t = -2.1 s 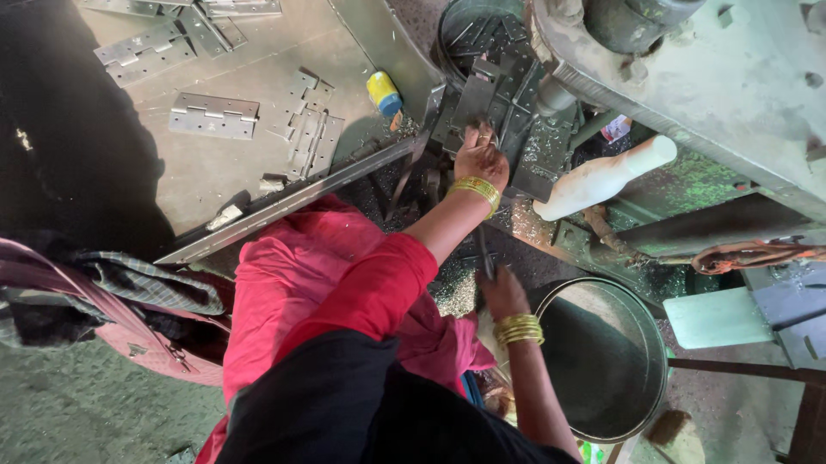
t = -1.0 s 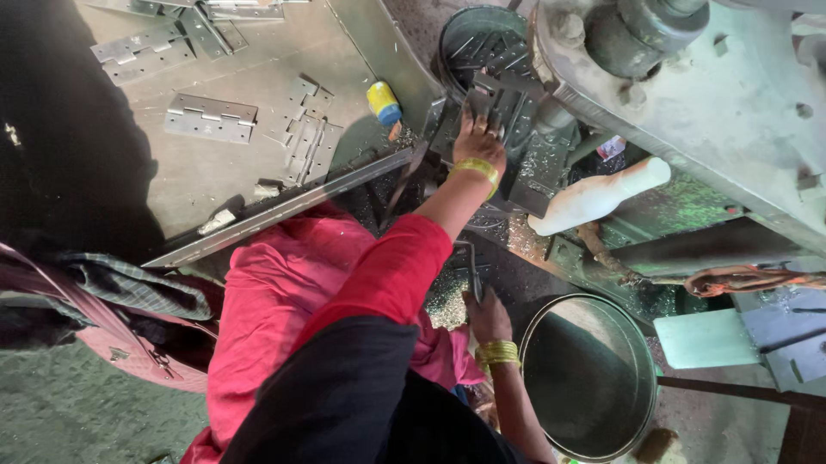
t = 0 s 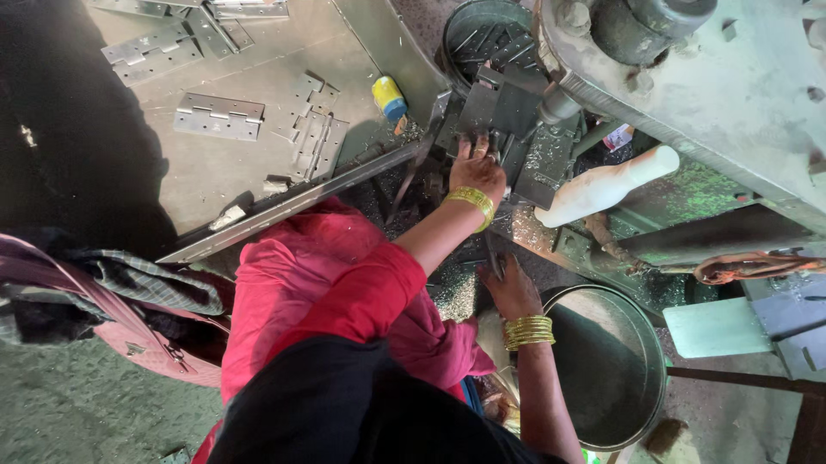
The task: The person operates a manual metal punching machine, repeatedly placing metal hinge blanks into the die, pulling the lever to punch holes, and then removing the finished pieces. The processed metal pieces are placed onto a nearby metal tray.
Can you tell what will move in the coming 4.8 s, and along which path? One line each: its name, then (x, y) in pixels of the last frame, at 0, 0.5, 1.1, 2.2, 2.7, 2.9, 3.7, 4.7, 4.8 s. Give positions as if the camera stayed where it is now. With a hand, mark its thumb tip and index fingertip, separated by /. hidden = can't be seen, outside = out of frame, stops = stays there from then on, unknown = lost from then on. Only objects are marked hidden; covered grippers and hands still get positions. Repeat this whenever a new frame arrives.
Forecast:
bent metal lever handle: (494, 262) (487, 268) (483, 276) (493, 273) (503, 260) (480, 281) (479, 278) (500, 272) (496, 272)
steel butt hinge: (490, 148) (499, 127) (502, 115) hidden hidden hidden hidden hidden hidden
steel butt hinge: (319, 147) (319, 147) (319, 147) (413, 129) (502, 123) (501, 115) (496, 108) (513, 193) (524, 161)
left hand: (483, 188)/(487, 172) (495, 167)/(489, 155) (488, 140)/(493, 111) (394, 135)/(393, 132) (490, 199)/(487, 186) (495, 183)/(491, 168) (496, 158)/(497, 132) (489, 201)/(507, 191) (519, 183)/(529, 175)
right hand: (481, 271)/(499, 263) (475, 283)/(486, 288) (472, 283)/(485, 288) (482, 282)/(499, 279) (489, 274)/(511, 268) (471, 285)/(483, 287) (473, 287)/(485, 288) (514, 255)/(528, 244) (507, 257)/(522, 248)

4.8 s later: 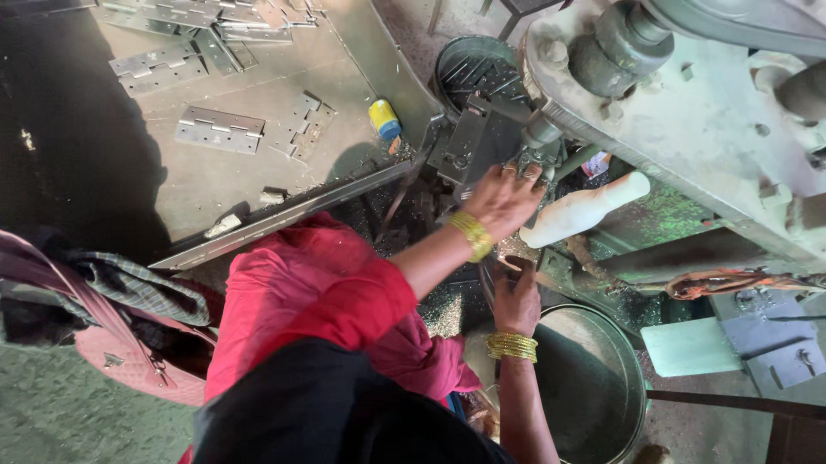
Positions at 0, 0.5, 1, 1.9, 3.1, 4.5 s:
bent metal lever handle: (489, 281) (488, 276) (474, 288) (472, 295) (487, 275) (489, 282)
steel butt hinge: (519, 174) (483, 160) (491, 142) (492, 141) hidden hidden
steel butt hinge: (303, 126) (303, 126) (303, 126) (303, 126) (367, 137) (496, 131)
left hand: (513, 196)/(523, 188) (488, 201)/(484, 189) (491, 178)/(492, 157) (486, 169)/(494, 147) (366, 145)/(360, 131) (489, 179)/(486, 170)
right hand: (500, 266)/(515, 258) (471, 286)/(486, 279) (468, 296)/(480, 301) (468, 303)/(479, 305) (483, 280)/(511, 266) (468, 299)/(478, 302)

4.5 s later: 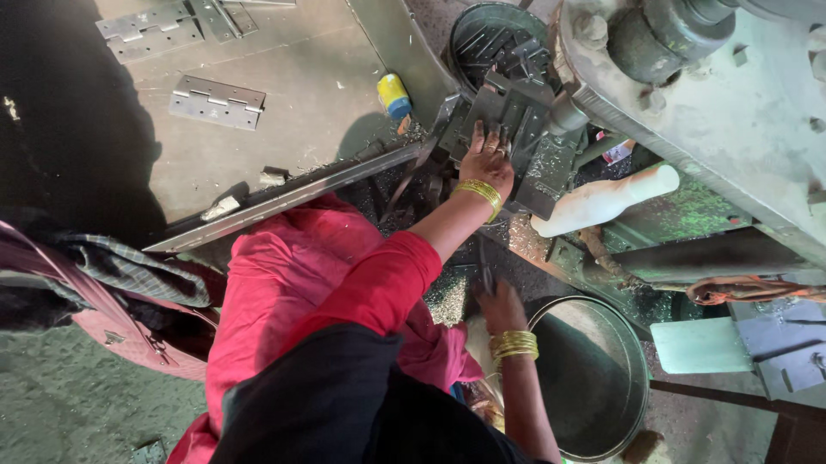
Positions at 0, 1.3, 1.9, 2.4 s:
steel butt hinge: (502, 121) (512, 164) (490, 153) (496, 138)
left hand: (492, 170)/(489, 160) (534, 180)/(529, 175) (493, 184)/(490, 175) (487, 183)/(490, 170)
right hand: (466, 293)/(476, 296) (493, 267)/(509, 253) (466, 289)/(478, 288) (468, 291)/(478, 296)

